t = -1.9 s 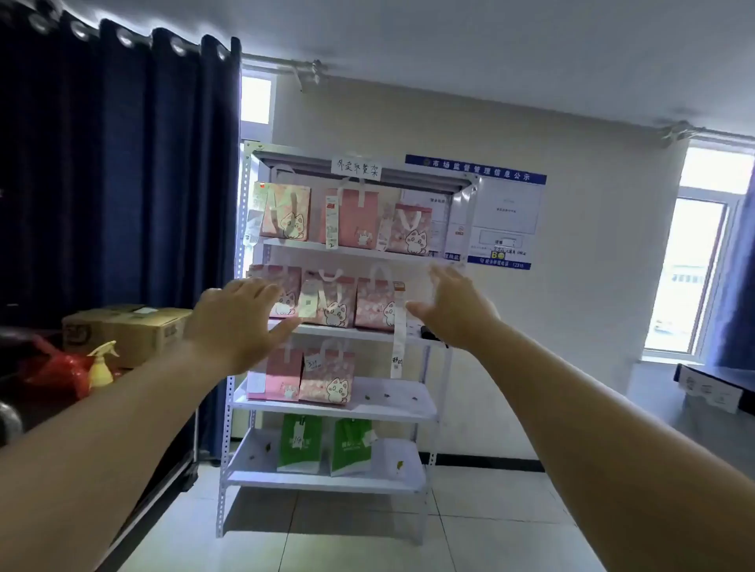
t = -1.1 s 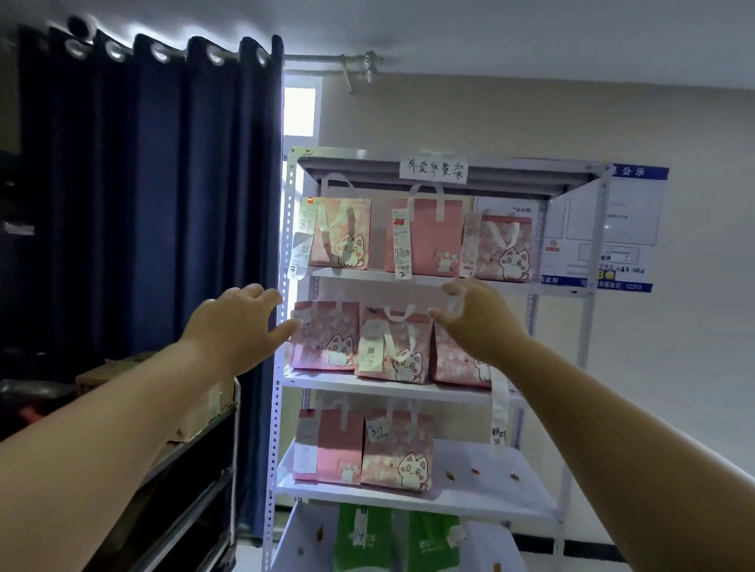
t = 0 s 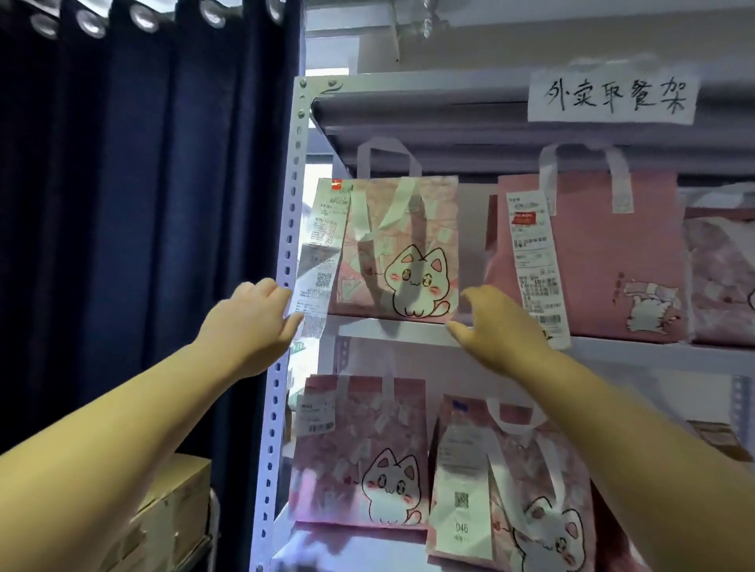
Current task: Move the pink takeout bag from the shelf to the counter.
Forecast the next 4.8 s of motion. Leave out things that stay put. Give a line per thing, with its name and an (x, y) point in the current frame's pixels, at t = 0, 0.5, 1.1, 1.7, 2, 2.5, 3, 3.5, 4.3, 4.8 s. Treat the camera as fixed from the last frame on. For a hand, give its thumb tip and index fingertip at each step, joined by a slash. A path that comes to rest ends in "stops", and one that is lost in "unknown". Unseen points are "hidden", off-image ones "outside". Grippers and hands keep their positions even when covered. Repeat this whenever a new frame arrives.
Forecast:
left hand: (304, 308)/(288, 296) (304, 271)/(298, 275) (306, 273)/(300, 263) (399, 270)/(384, 273) (484, 283)/(468, 281) (515, 288)/(489, 277) (495, 288)/(488, 284) (530, 268)/(519, 253) (715, 300)/(689, 298) (717, 295)/(681, 283)
right hand: (447, 318)/(458, 301) (454, 274)/(458, 276) (445, 271)/(452, 271) (522, 256)/(530, 266) (622, 260)/(634, 255) (658, 289)/(673, 288) (651, 288)/(663, 284) (691, 282)/(705, 269) outside outside

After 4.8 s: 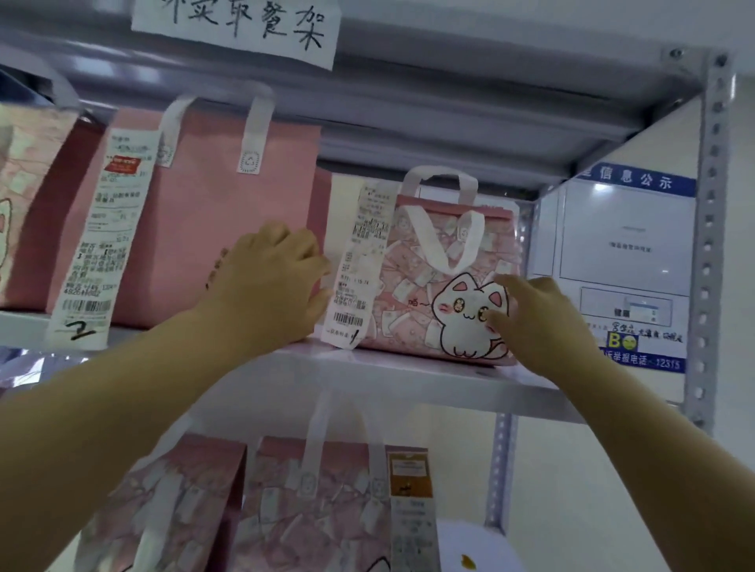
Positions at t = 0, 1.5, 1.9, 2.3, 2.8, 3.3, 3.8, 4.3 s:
left hand: (329, 285)/(317, 270) (343, 278)/(363, 270) (395, 272)/(385, 263) unknown
right hand: (486, 311)/(493, 274) (519, 305)/(510, 284) (502, 287)/(513, 271) (390, 385)/(393, 362) outside outside outside outside/(9, 375)

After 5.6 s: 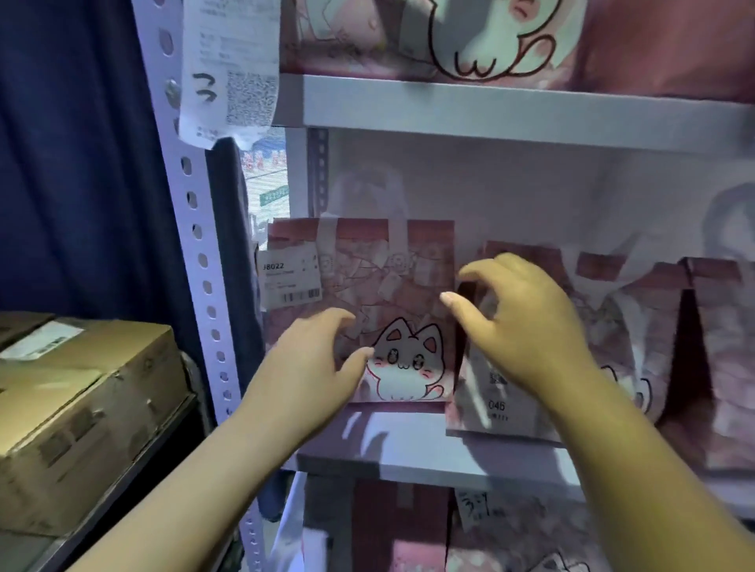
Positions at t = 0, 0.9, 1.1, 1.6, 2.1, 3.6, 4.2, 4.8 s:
pink cat bag with long orange-topped receipt: (725, 366) (725, 366) (725, 366) (725, 366) (725, 366) outside outside hidden
pink cat bag with receipt 046: (590, 342) (559, 342) (561, 343) (565, 345) (549, 340) (549, 340) (549, 340) hidden
left hand: (372, 341)/(356, 308) (478, 356)/(477, 354) (471, 353)/(473, 354) (494, 361)/(473, 341) (656, 425)/(635, 420) (740, 431)/(726, 419) outside outside
right hand: (445, 291)/(457, 274) (643, 382)/(666, 360) (647, 381)/(663, 363) (678, 383)/(685, 364) outside outside outside unknown

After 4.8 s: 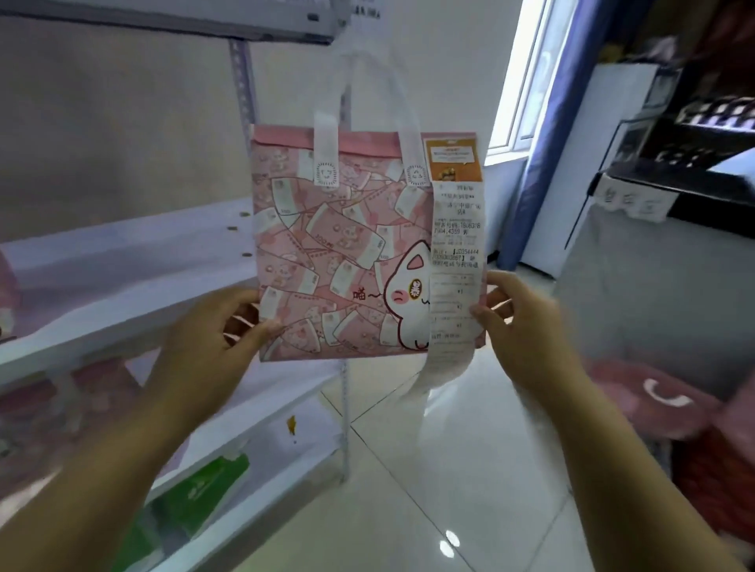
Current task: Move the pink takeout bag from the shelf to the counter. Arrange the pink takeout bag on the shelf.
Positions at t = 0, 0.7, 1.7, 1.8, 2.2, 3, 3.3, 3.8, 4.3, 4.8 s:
pink cat bag with long orange-topped receipt: (368, 242) (654, 183) (719, 130) (719, 130) (702, 137) (707, 136) (707, 136) (707, 136) hidden hidden
left hand: (282, 319)/(283, 306) (573, 228)/(574, 214) (657, 157)/(653, 149) (658, 156)/(654, 149) (646, 164)/(640, 156) (639, 162)/(632, 160) (612, 176)/(604, 174) (561, 202)/(551, 204) (514, 281)/(507, 290) (326, 510)/(325, 538)
right hand: (469, 302)/(467, 283) (713, 241)/(717, 230) outside outside (736, 167)/(744, 162) (736, 167)/(744, 167) (689, 188)/(697, 187) (618, 210)/(620, 207) (563, 253)/(557, 249) (436, 376)/(422, 360)

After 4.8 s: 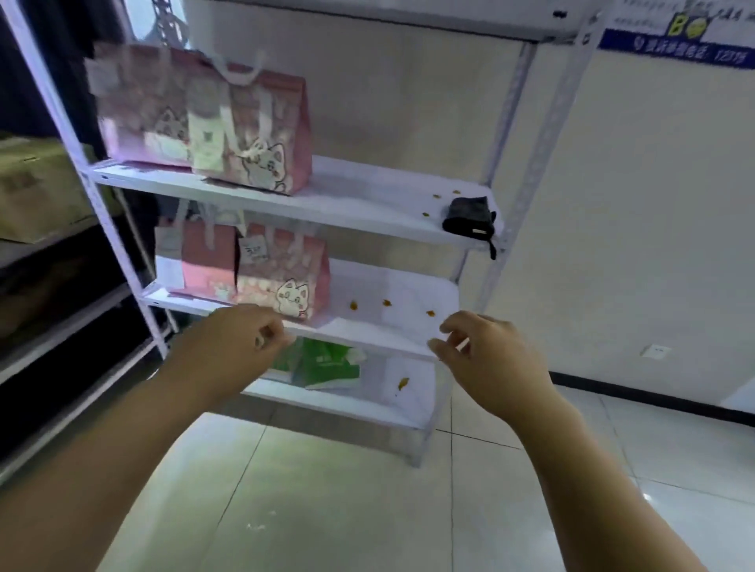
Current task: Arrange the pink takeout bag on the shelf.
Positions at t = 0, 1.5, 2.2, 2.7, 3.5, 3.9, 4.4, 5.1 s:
pink cat bag with label marked 39: (281, 274) (281, 274) (281, 274) (281, 274) (281, 274) (281, 274) (300, 273) (311, 280)
left hand: (292, 334)/(281, 345) (106, 277)/(100, 279) (160, 280)/(161, 269) (159, 277)/(164, 266) (167, 278)/(166, 271) (215, 280)/(218, 272) (241, 279)/(239, 267) (244, 278)/(242, 267)
right hand: (429, 338)/(437, 327) (189, 262)/(197, 266) (217, 278)/(234, 270) (222, 280)/(240, 273) (232, 284)/(234, 288) (276, 293)/(288, 292) (288, 299)/(307, 283) (297, 298)/(311, 286)

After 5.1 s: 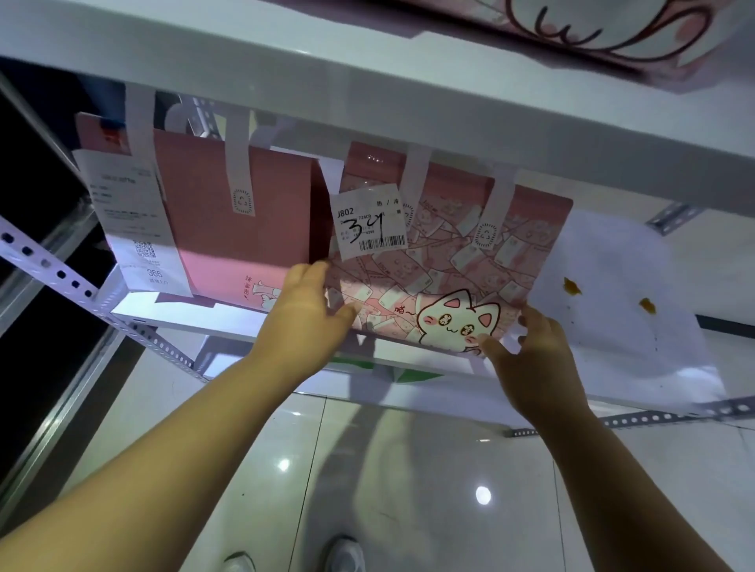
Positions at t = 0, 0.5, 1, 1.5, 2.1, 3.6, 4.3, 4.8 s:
pink cat bag with label marked 39: (442, 250) (457, 245) stops
green pizza bag marked 14: (325, 357) (325, 357) (325, 357) (325, 357) (336, 339) (324, 324) stops
green pizza bag with barcode label: (402, 379) (402, 379) (402, 379) (402, 379) (402, 379) (446, 367) (441, 361) (442, 385)
left hand: (353, 300)/(336, 263) (299, 374)/(299, 367) (287, 394)/(286, 394) (297, 372)/(287, 353) (304, 363)/(290, 342) (417, 391)/(417, 363) (414, 386)/(406, 356) (420, 406)/(416, 389)
right hand: (479, 342)/(505, 309) (418, 389)/(430, 379) (368, 414)/(374, 410) (358, 385)/(373, 370) (353, 377)/(369, 359) (463, 379)/(472, 364) (464, 384)/(477, 367) (473, 412)/(479, 401)

